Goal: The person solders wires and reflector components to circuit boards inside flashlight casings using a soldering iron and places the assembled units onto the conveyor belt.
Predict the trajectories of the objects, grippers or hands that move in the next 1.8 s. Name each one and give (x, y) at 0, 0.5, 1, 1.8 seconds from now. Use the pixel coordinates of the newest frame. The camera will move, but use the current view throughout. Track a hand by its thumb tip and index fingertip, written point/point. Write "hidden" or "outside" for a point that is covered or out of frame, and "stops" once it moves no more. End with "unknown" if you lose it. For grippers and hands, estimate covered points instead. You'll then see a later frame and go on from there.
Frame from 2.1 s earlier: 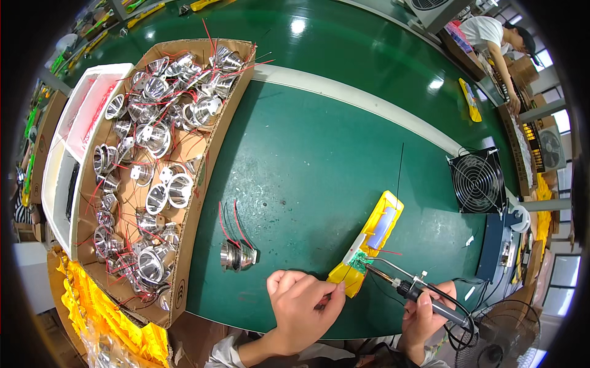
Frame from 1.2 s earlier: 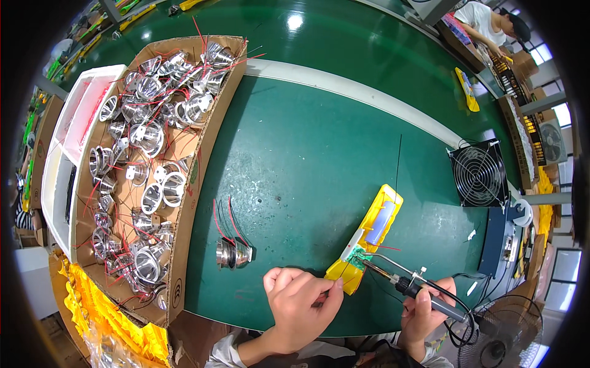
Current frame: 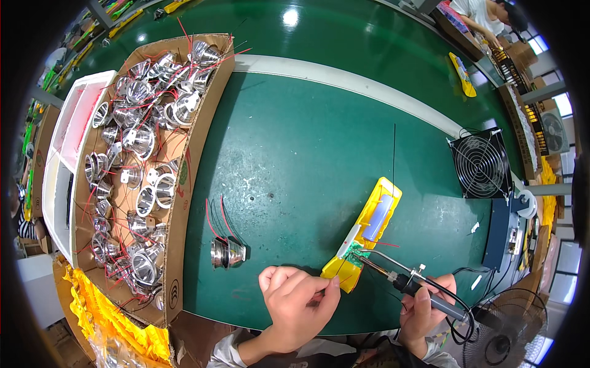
soldering iron: (416, 289) (416, 290) (423, 296) (431, 295)
right hand: (424, 286)/(429, 284) (426, 287)/(430, 285) (435, 295)/(436, 290) (441, 294)/(441, 288)

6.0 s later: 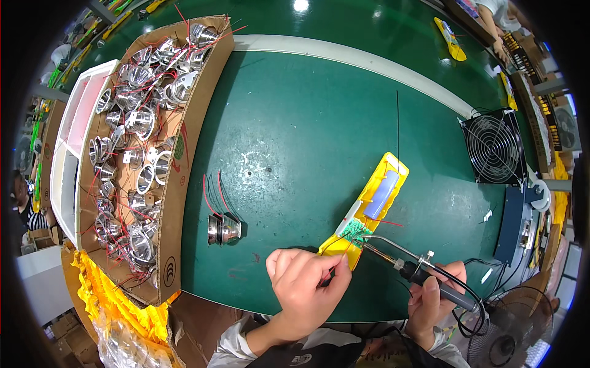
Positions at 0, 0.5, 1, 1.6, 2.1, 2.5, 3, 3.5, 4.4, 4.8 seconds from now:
soldering iron: (424, 277) (424, 278) (423, 279) (436, 284) (437, 263) (451, 256) (449, 260) (439, 249) (443, 236) (457, 251)
yellow flashlight casing with circuit board: (368, 211) (368, 211) (368, 211) (368, 211) (367, 220) (378, 233) (325, 64) outside outside outside
yellow flashlight casing with circuit board: (450, 39) (450, 39) (450, 39) (450, 39) (450, 39) (450, 39) (450, 39) (450, 39) (424, 43) (397, 150)
left hand: (339, 259)/(337, 265) (340, 258)/(338, 264) (339, 261)/(337, 265) (332, 256)/(334, 262) (337, 243)/(330, 248) (353, 245)/(328, 212) (311, 96)/(288, 86) (315, 6)/(298, 3) (403, 53)/(402, 50) (340, 175)/(362, 167)
right hand: (433, 276)/(438, 271) (433, 277)/(439, 272) (432, 279)/(438, 274) (448, 284)/(448, 277) (447, 266)/(447, 268) (463, 264)/(460, 266) (456, 265)/(453, 267) (454, 274)/(451, 275) (464, 262)/(459, 263) (466, 260)/(462, 263)

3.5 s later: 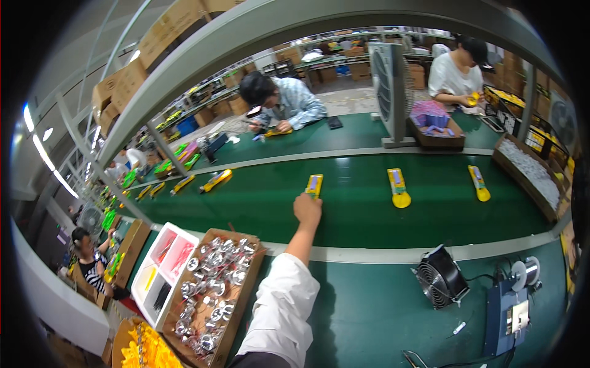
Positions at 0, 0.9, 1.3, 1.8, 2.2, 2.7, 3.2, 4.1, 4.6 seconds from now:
soldering iron: (412, 362) (417, 352) (430, 361) (430, 358) (428, 359) (430, 363) (432, 367) outside outside
yellow flashlight casing with circuit board: (313, 190) (300, 197) stops
yellow flashlight casing with circuit board: (397, 187) (387, 212) (340, 310) (333, 329) (336, 325) (338, 325) (327, 336) (324, 341) (324, 341)
silver reflector with wires: (253, 344) (253, 344) (253, 344) (253, 344) (253, 344) (253, 344) (253, 344) (260, 335) (260, 339)
left hand: (319, 200)/(308, 200) (380, 223)/(381, 218) (324, 324)/(337, 318) (323, 342)/(330, 335) (333, 340)/(333, 337) (342, 340)/(334, 336) (328, 356)/(325, 352) (257, 323)/(252, 326) (256, 331)/(254, 327)
right hand: outside (439, 367)/outside (440, 366)/outside (440, 365)/(441, 366) (439, 364)/(440, 365) (437, 367)/outside outside outside (444, 367)/outside

